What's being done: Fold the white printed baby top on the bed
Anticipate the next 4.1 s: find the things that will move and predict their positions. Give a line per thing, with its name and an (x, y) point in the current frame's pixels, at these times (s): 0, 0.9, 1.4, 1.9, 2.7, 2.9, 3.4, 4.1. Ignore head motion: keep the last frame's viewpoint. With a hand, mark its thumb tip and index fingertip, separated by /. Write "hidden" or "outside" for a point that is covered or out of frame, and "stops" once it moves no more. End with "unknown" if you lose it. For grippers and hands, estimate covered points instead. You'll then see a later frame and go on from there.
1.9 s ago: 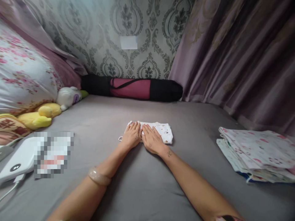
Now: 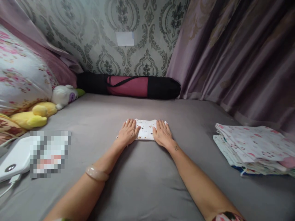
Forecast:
left hand: (139, 127)/(136, 121) (131, 122)/(132, 117) (133, 124)/(135, 119) (119, 120)/(123, 115) (118, 121)/(122, 115) (117, 121)/(121, 116) (126, 121)/(128, 118) (129, 124)/(132, 120)
right hand: (154, 128)/(158, 121) (156, 125)/(159, 118) (151, 126)/(154, 120) (142, 129)/(143, 123) (129, 126)/(131, 119) (122, 128)/(126, 120) (137, 123)/(137, 117) (161, 124)/(160, 121)

